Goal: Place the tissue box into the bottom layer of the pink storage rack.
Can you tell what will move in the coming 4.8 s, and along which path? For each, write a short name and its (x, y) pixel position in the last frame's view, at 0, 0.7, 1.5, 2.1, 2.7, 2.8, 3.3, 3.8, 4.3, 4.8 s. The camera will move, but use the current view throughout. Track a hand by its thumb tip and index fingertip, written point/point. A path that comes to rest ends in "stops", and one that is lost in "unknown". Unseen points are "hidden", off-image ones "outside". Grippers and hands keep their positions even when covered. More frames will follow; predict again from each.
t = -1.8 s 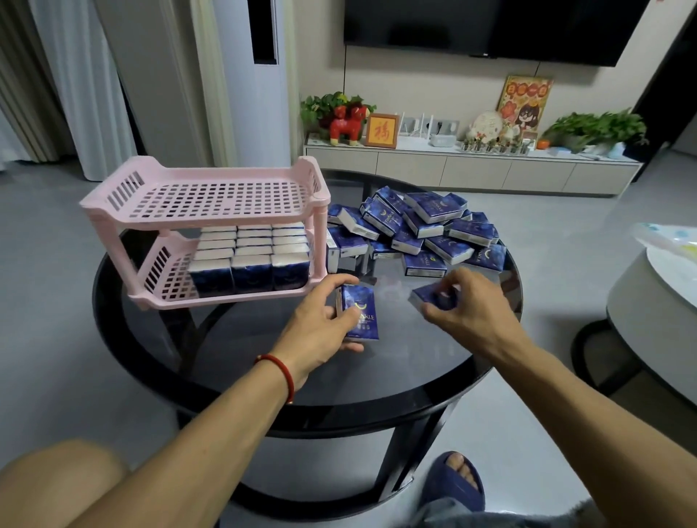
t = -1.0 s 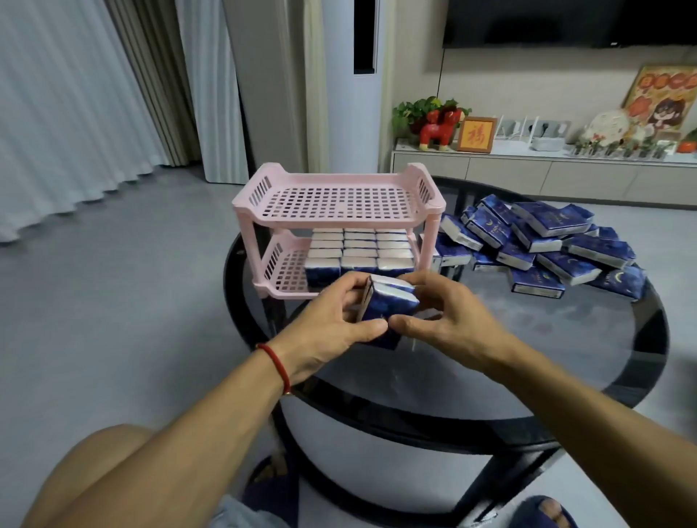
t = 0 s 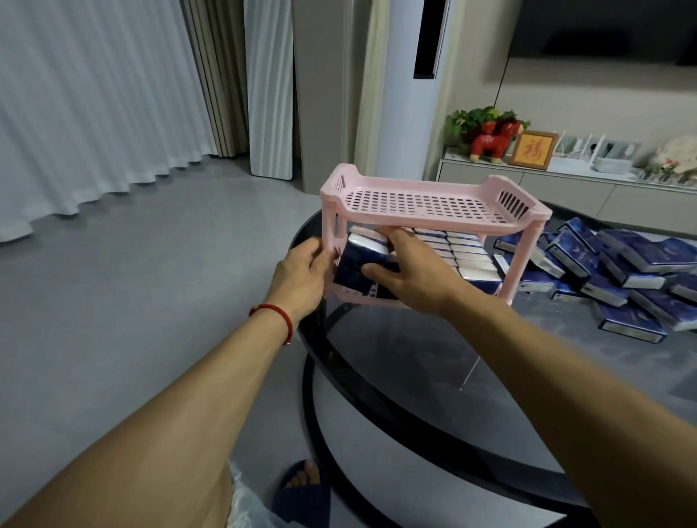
blue tissue pack: (359, 265) (361, 257) (365, 248) stops
blue tissue pack: (632, 322) (632, 322) (632, 322) (632, 322) (632, 322) (632, 322) (632, 322) (610, 330) (567, 355) (544, 342)
left hand: (332, 242)/(340, 248) (331, 246)/(337, 256) (334, 238)/(340, 248) (334, 239)/(340, 249) (335, 240)/(340, 250) (334, 242)/(337, 254) (340, 265)/(337, 261) (452, 338)/(459, 313) (560, 360)/(553, 335) (536, 352)/(530, 337)
right hand: (365, 267)/(367, 227) (363, 246)/(368, 240) (367, 243)/(372, 221) (368, 244)/(377, 224) (374, 234)/(371, 215) (382, 264)/(380, 238) (496, 345)/(490, 328) (587, 340)/(618, 333) (577, 392)/(586, 332) (642, 320)/(686, 299)

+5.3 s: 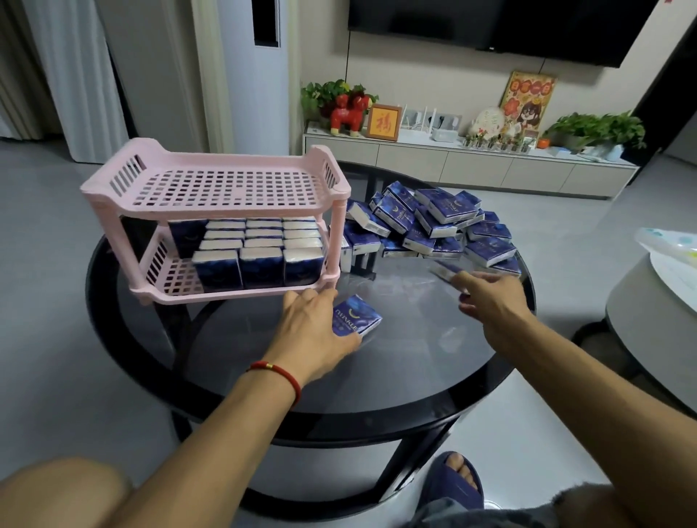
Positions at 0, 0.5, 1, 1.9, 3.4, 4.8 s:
blue tissue pack: (355, 318) (350, 327) (329, 303) (271, 286) (177, 235) (173, 239)
blue tissue pack: (449, 273) (371, 310) (324, 327) (264, 312) (181, 251) (178, 251)
left hand: (357, 331)/(336, 291) (355, 345)/(347, 309) (326, 349)/(318, 297) (143, 278)/(116, 263) (129, 249)/(131, 253) (134, 260)/(136, 257)
right hand: (444, 273)/(454, 278) (381, 331)/(351, 297) (330, 330)/(331, 288) (274, 310)/(280, 285) (171, 245)/(183, 205) (256, 343)/(249, 331)

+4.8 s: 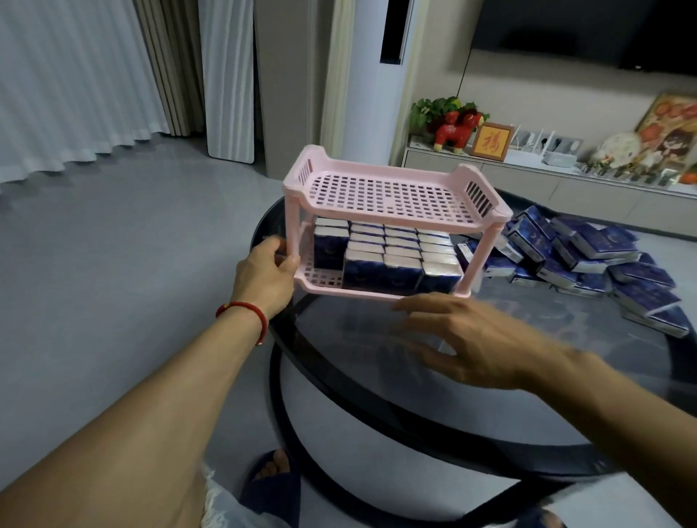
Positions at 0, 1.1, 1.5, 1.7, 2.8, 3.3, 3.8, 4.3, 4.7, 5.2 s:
blue tissue pack: hidden (550, 286) (560, 314) (529, 324) (490, 323) (430, 304) (405, 300) (383, 284) (331, 240) (330, 239)
blue tissue pack: hidden hidden hidden hidden (549, 317) (446, 320) (409, 315) (370, 306) (326, 259) (326, 261)
left hand: (299, 250)/(300, 248) (513, 312)/(519, 305) (543, 299)/(560, 308) (529, 310)/(540, 307) (491, 323)/(495, 292) (456, 324)/(443, 272) (415, 310)/(414, 257) (310, 257)/(301, 244) (296, 233)/(299, 240) (298, 228)/(299, 233)
right hand: (409, 346)/(393, 333) (563, 302)/(563, 285) (588, 335)/(577, 316) (590, 333)/(575, 326) (523, 324)/(556, 292) (458, 295)/(453, 331) (426, 308)/(420, 293) (380, 305)/(380, 282) (328, 259)/(331, 223) (331, 257)/(341, 221)

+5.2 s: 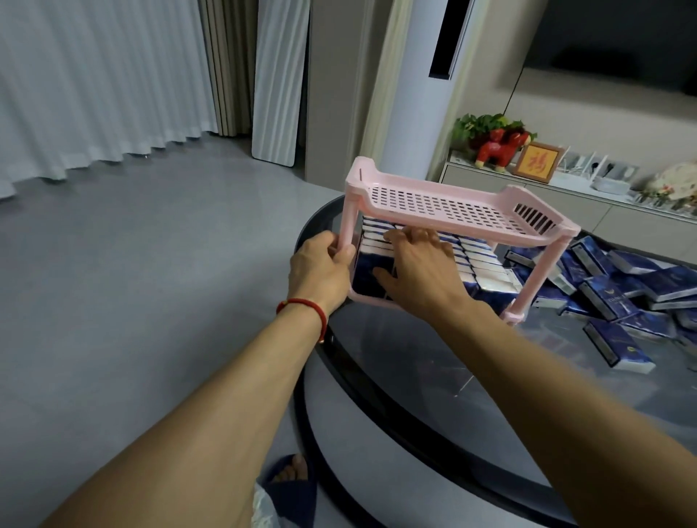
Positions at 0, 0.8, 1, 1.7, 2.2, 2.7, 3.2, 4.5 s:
blue tissue pack: (619, 345) (619, 345) (619, 345) (593, 364) (439, 314) (384, 283) (383, 285) (386, 280)
left hand: (350, 239)/(350, 244) (351, 240)/(353, 244) (352, 250)/(356, 253) (425, 323)/(431, 306) (404, 327)/(407, 299) (380, 287)/(352, 250) (376, 269)/(353, 252) (386, 266)/(361, 256)
right hand: (379, 270)/(391, 236) (382, 293)/(380, 295) (461, 334)/(460, 331) (619, 344)/(607, 361) (452, 318)/(449, 299) (390, 287)/(388, 255) (391, 291)/(393, 255) (511, 312)/(533, 284)

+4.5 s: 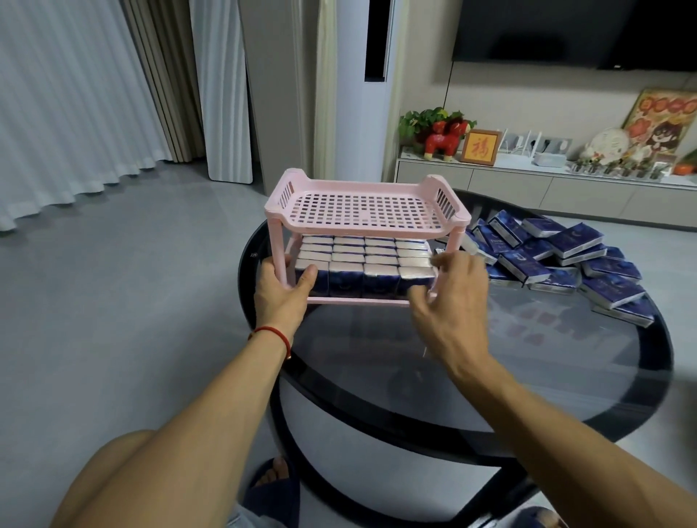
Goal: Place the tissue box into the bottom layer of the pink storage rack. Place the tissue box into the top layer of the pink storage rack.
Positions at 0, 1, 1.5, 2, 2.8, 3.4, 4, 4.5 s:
blue tissue pack: hidden (493, 253) (506, 253) (465, 314) (468, 310) (432, 269) (383, 163) (419, 178)
blue tissue pack: hidden hidden hidden (526, 265) (501, 305) (442, 295) (389, 183) (421, 193)
left hand: (315, 264)/(293, 259) (440, 310)/(454, 295) (470, 294)/(477, 276) (461, 317)/(458, 296) (486, 294)/(469, 291) (454, 299)/(431, 262) (387, 188)/(388, 151) (414, 206)/(426, 168)
right hand: (422, 287)/(436, 259) (471, 260)/(484, 233) (536, 246)/(520, 253) (529, 290)/(531, 282) (481, 323)/(506, 279) (449, 278)/(453, 242) (440, 256)/(439, 256) (441, 260)/(441, 259)

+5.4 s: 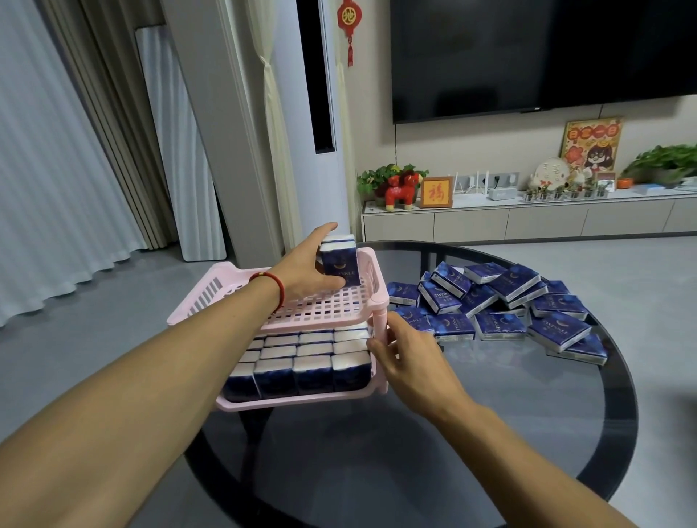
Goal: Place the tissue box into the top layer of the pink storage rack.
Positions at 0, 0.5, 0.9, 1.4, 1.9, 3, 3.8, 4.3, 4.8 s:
blue tissue pack: (415, 320) (415, 320) (414, 330) (417, 341) (380, 406) (382, 389) (399, 396) (397, 408) (352, 343)
blue tissue pack: hidden hidden hidden hidden (405, 329) (418, 372) (409, 423) (404, 434) (357, 373)
left hand: (344, 286)/(337, 225) (336, 268)/(306, 213) (369, 364)/(383, 334) (384, 420)/(393, 394) (373, 399)/(371, 376) (386, 389)/(371, 363) (417, 447)/(397, 385) (398, 449)/(393, 394) (360, 384)/(355, 326)
right hand: (368, 338)/(372, 324) (415, 337)/(407, 313) (438, 347)/(432, 348) (405, 362)/(417, 320) (407, 375)/(408, 346) (411, 395)/(410, 338) (394, 441)/(397, 375) (409, 435)/(400, 398) (371, 380)/(370, 328)

